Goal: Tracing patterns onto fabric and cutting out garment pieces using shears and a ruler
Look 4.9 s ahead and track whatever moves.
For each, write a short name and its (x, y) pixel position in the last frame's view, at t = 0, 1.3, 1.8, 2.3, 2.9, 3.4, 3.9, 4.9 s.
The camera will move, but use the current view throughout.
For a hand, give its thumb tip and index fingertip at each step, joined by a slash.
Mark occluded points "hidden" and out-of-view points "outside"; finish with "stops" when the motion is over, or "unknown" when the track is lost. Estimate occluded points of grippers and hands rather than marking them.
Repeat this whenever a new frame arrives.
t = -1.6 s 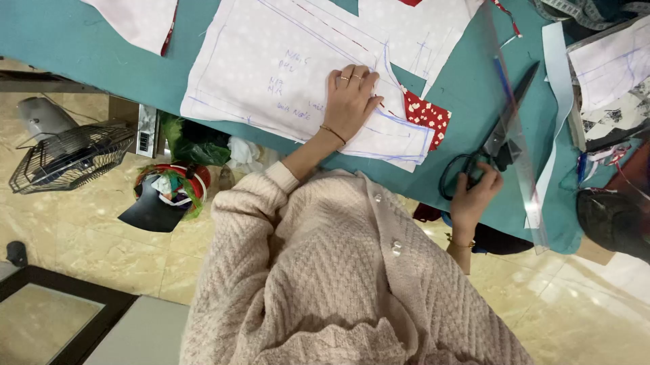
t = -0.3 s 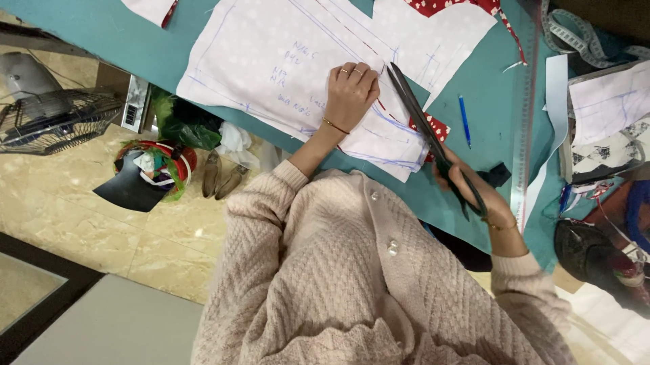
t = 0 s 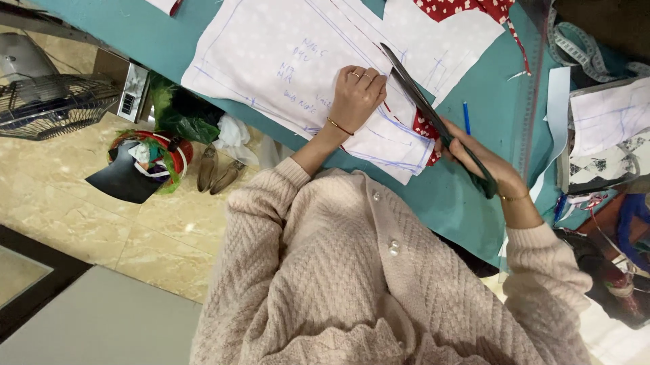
large black tailor's shears: (439, 124) (438, 115) (441, 120) (451, 123) (427, 102) (423, 98) (427, 98) (399, 73)
left hand: (380, 76)/(381, 79) outside (385, 95)/(377, 79) (370, 69)/(375, 80) (380, 76)/(383, 75) (381, 77)/(382, 76) stops
right hand: (451, 142)/(436, 115) (448, 131)/(438, 102) (456, 138)/(433, 112) (463, 145)/(443, 114) (439, 125)/(428, 92) (432, 121)/(425, 88) (436, 117)/(425, 87) (409, 91)/(394, 66)

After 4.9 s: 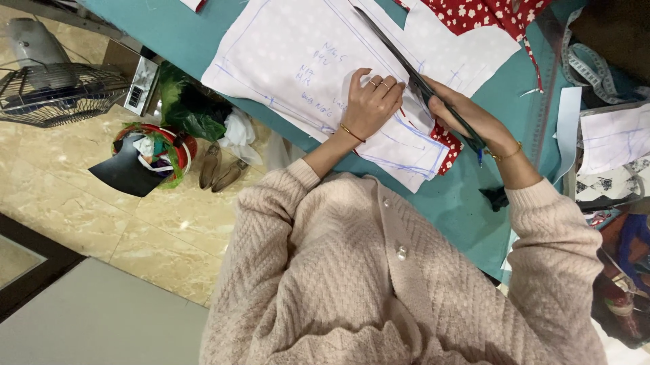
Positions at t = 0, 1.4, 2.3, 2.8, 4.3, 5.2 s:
large black tailor's shears: (418, 81) (392, 52) (380, 39) (375, 35) (494, 165) (501, 167)
left hand: (401, 83)/(398, 87) (397, 83)/(393, 92) (397, 84)/(393, 91) (395, 83)/(393, 91) (349, 7)/(344, 1) outside
right hand: (427, 99)/(413, 74) (391, 65)/(387, 38) (370, 45)/(367, 24) (364, 40)/(362, 19) (466, 175)/(504, 171) (486, 175)/(508, 183)

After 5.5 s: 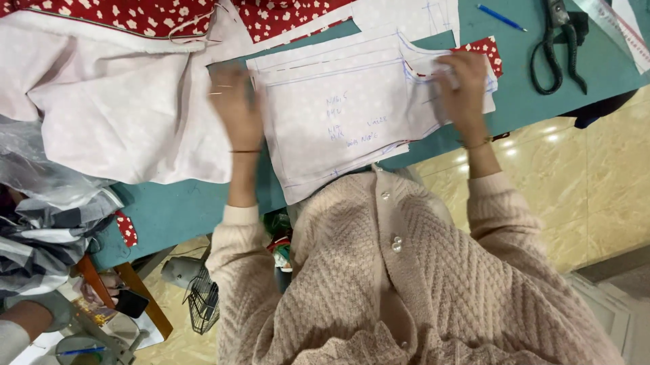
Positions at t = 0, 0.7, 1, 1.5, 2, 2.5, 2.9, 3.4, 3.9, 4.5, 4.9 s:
white fabric pattern piece with blue writing: (364, 109) (361, 115) (364, 125) (355, 103) (361, 101) (383, 94) stops
left hand: (261, 82)/(252, 73) (298, 88)/(291, 69) (285, 93)/(285, 91) (273, 77)/(262, 63) (275, 79)/(272, 75) (293, 66)/(291, 60) (468, 93)/(475, 85) (487, 84)/(492, 82) (499, 76)/(496, 80) (499, 78)/(498, 75) (499, 83)/(503, 73)
right hand: (436, 69)/(437, 61) (399, 92)/(407, 85) (417, 107)/(427, 99) (481, 62)/(490, 56) (479, 72)/(488, 74) (511, 60)/(519, 56) (520, 58)/(520, 57) (508, 66)/(516, 64) (523, 59)/(524, 58) (552, 51)/(530, 52) (544, 53)/(530, 51)

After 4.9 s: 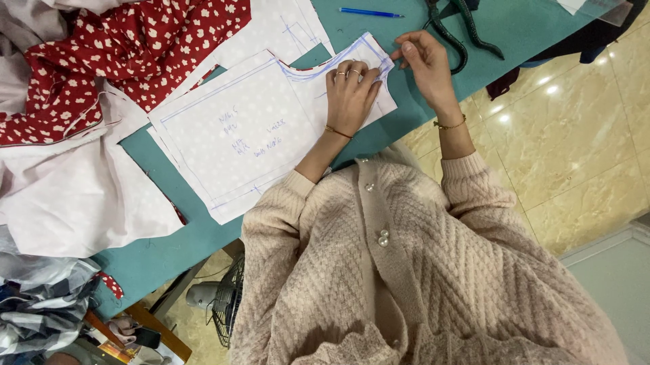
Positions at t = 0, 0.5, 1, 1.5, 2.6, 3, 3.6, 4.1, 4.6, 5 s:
white fabric pattern piece with blue writing: (269, 127) (268, 126) (269, 127) (269, 127) (270, 125) (269, 127) (269, 124) (270, 126) (262, 136) (246, 148)
left hand: (380, 80)/(378, 71) (375, 76)/(381, 70) (377, 83)/(374, 64) (374, 79)/(376, 53) (373, 85)/(390, 63) (376, 80)/(391, 62) (367, 100)/(371, 82) (340, 128)/(339, 108) (314, 150)/(312, 122) (331, 157)/(270, 131)
right hand: (404, 42)/(395, 41) (395, 54)/(394, 53) (383, 68)/(388, 68) (380, 71)/(382, 73) (393, 72)/(396, 70) (393, 77)/(392, 72) (393, 67)/(393, 57) (380, 61)/(383, 64) (350, 88)/(343, 85) (300, 131)/(298, 131)

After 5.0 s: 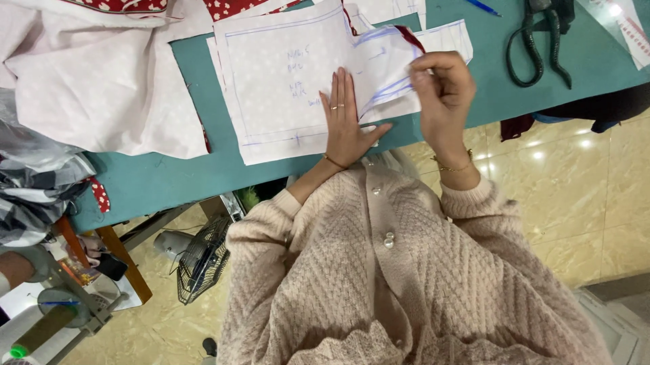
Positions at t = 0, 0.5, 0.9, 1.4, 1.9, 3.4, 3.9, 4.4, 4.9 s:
large black tailor's shears: (536, 18) (536, 18) (536, 18) (536, 18) (536, 18) (543, 2) outside (486, 44) (465, 45)
white fabric pattern piece with blue writing: (325, 81) (229, 62) (243, 84) (235, 91) (227, 89) (270, 104) stops
left hand: (395, 122)/(348, 75) (185, 66)/(174, 40) (289, 125)/(290, 93) (330, 86)/(330, 75) (291, 72)/(290, 63) (376, 77)/(368, 65) (391, 77)/(374, 59) (382, 72)/(370, 64) (369, 69)/(373, 63)
right hand: (414, 68)/(415, 66) (343, 30)/(332, 39) (374, 79)/(363, 79) (338, 102)/(338, 83) (322, 106)/(328, 88) (526, 41)/(552, 15) (554, 37)/(578, 2) (520, 54)/(470, 38) (497, 51)/(457, 40)

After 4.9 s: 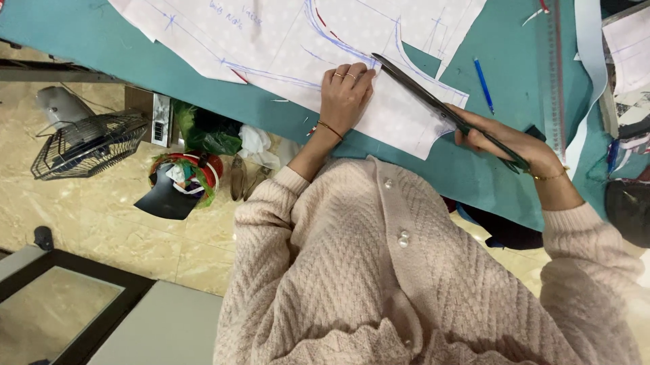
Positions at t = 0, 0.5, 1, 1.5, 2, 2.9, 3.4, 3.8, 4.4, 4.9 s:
large black tailor's shears: (449, 115) (438, 98) (439, 99) (447, 101) (456, 101) (439, 99) (439, 98) (440, 98) (437, 98) (421, 98)
left hand: (366, 75)/(372, 72) (369, 75)/(375, 71) (375, 78)/(373, 68) (346, 52)/(349, 37) (369, 77)/(371, 74) stops
right hand: (467, 136)/(447, 105) (448, 120)/(431, 86) (450, 118)/(431, 85) (463, 124)/(445, 92) (474, 125)/(453, 91) (445, 119)/(431, 82) (443, 115)/(430, 81) (442, 115)/(429, 82) (444, 115)/(429, 86) (431, 117)/(416, 85)

